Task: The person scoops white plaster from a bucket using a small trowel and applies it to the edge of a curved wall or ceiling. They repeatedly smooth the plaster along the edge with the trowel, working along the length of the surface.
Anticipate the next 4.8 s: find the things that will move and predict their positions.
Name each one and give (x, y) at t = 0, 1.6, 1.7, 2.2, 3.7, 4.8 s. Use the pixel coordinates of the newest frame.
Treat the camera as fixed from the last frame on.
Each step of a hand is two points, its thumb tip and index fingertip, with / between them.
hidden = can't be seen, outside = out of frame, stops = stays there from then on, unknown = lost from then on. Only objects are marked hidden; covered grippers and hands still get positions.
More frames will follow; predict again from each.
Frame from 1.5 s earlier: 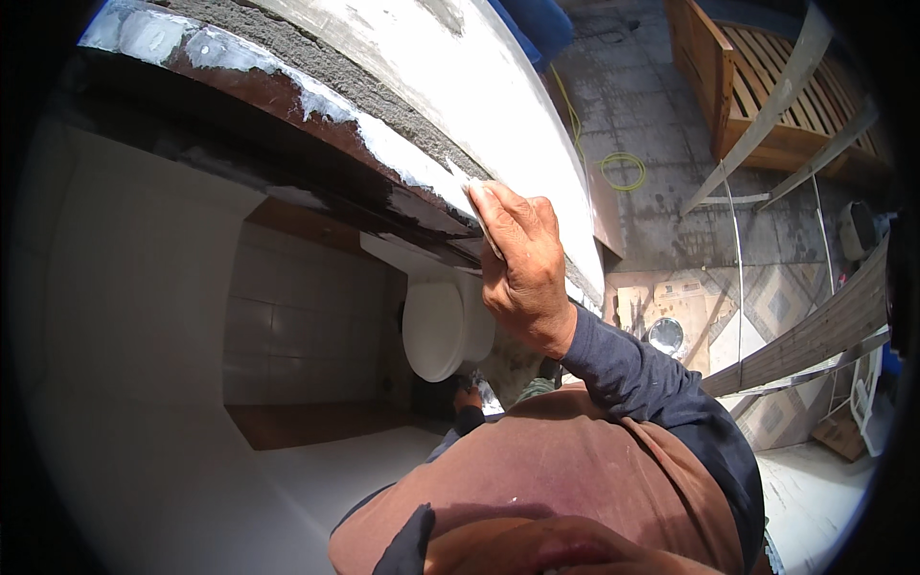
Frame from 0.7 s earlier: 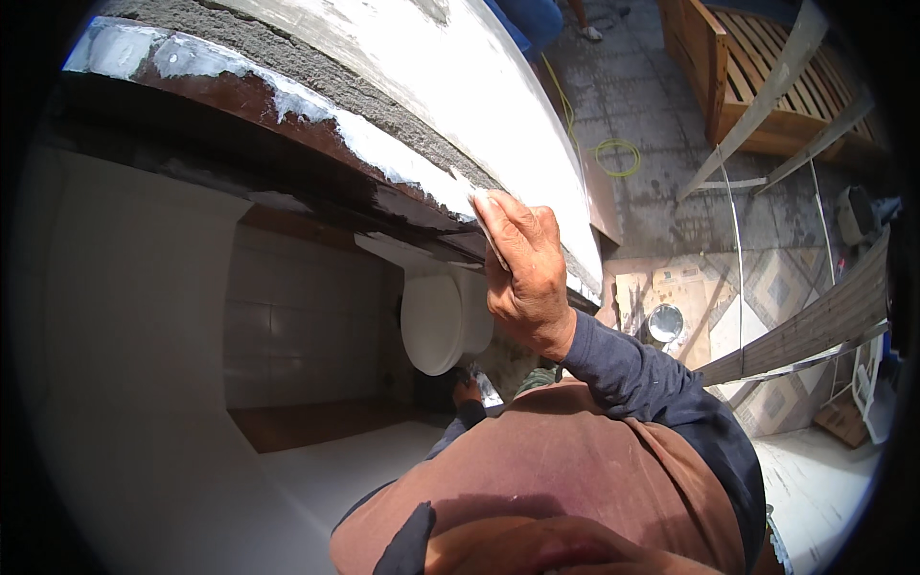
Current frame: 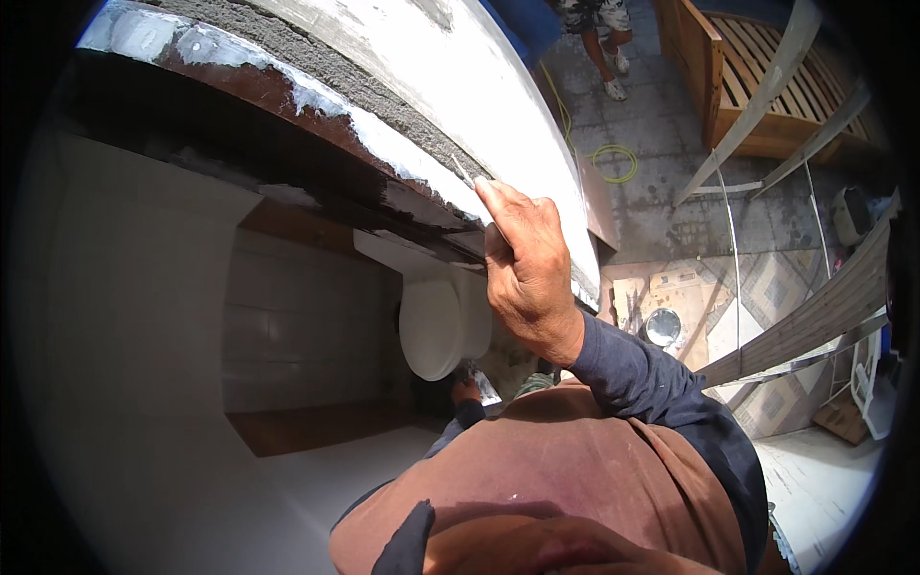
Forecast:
large plaster-smeared metal scraper plate: (483, 385) (435, 331) (434, 328) (376, 324) (450, 383) (458, 370)
small flat metal trowel blade: (469, 178) (486, 327) (489, 322) (496, 255) (228, 33) (200, 70)
left hand: (472, 374)/(463, 380) (409, 340)/(430, 321) (411, 339)/(431, 320) (330, 336)/(329, 300) (440, 396)/(439, 394) (440, 373)/(441, 370)
right hand: (491, 239)/(468, 180) (517, 370)/(477, 364) (520, 368)/(480, 362) (554, 272)/(501, 284) (265, 47)/(183, 32) (272, 65)/(186, 45)

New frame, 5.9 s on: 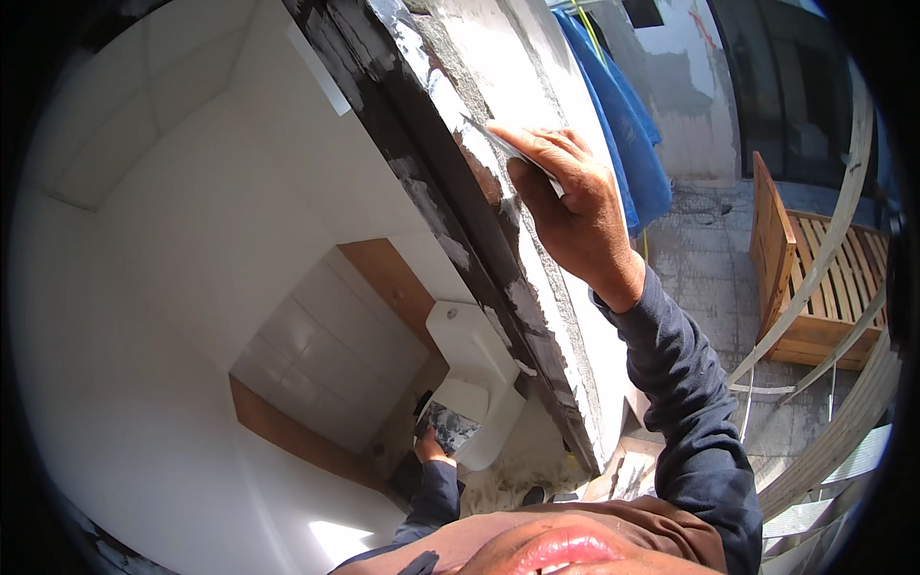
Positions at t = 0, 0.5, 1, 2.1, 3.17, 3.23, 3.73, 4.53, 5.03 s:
large plaster-smeared metal scraper plate: (447, 427) (410, 302) (309, 274) (404, 499) (428, 496) (429, 497) (431, 483) (434, 473) (435, 466)
small flat metal trowel blade: (515, 149) (529, 254) (481, 188) (402, 24) (419, 56) (421, 62) (412, 21) (407, 15) (432, 7)
left hand: (427, 423)/(430, 420) (355, 290)/(379, 269) (261, 282)/(267, 251) (379, 492)/(382, 488) (402, 492)/(406, 493) (402, 491)/(406, 492) (429, 499)/(419, 488) (419, 477)/(419, 475) (419, 466)/(417, 464)
right hand: (519, 186)/(494, 144) (536, 323)/(477, 306) (541, 198)/(493, 193) (427, 53)/(395, 27) (445, 76)/(415, 59) (448, 81)/(418, 64) (442, 46)/(415, 24) (439, 48)/(410, 32) (436, 43)/(386, 48)

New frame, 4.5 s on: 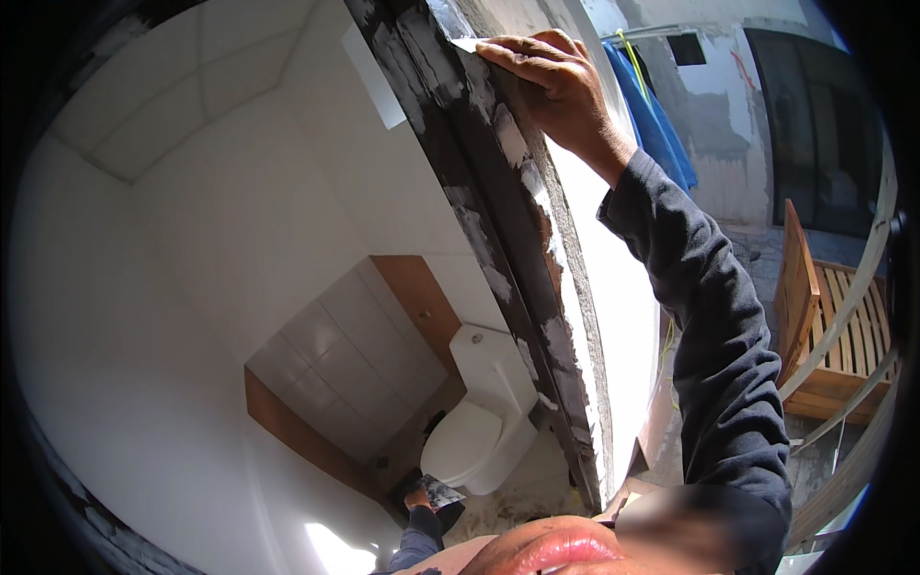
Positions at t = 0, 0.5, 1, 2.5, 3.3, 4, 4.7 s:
large plaster-smeared metal scraper plate: (438, 492) (440, 485) (435, 483) (642, 489) (570, 524) (589, 518) (620, 530)
small flat metal trowel blade: (477, 46) (502, 42) (548, 51) (624, 573) (619, 555) stops
round metal can lid: hidden hidden hidden (653, 542) (653, 542) (633, 522) hidden
left hand: (423, 494)/(423, 492) (424, 484)/(422, 481) (420, 484)/(419, 481) (637, 476)/(642, 474) (572, 514)/(573, 516) (589, 506)/(592, 507) (621, 522)/(622, 518)
right hand: (505, 83)/(480, 64) (502, 78)/(456, 78) (580, 93)/(563, 67) (647, 574)/outside (641, 555)/(641, 563) (620, 530)/(621, 530) (638, 556)/(635, 554)

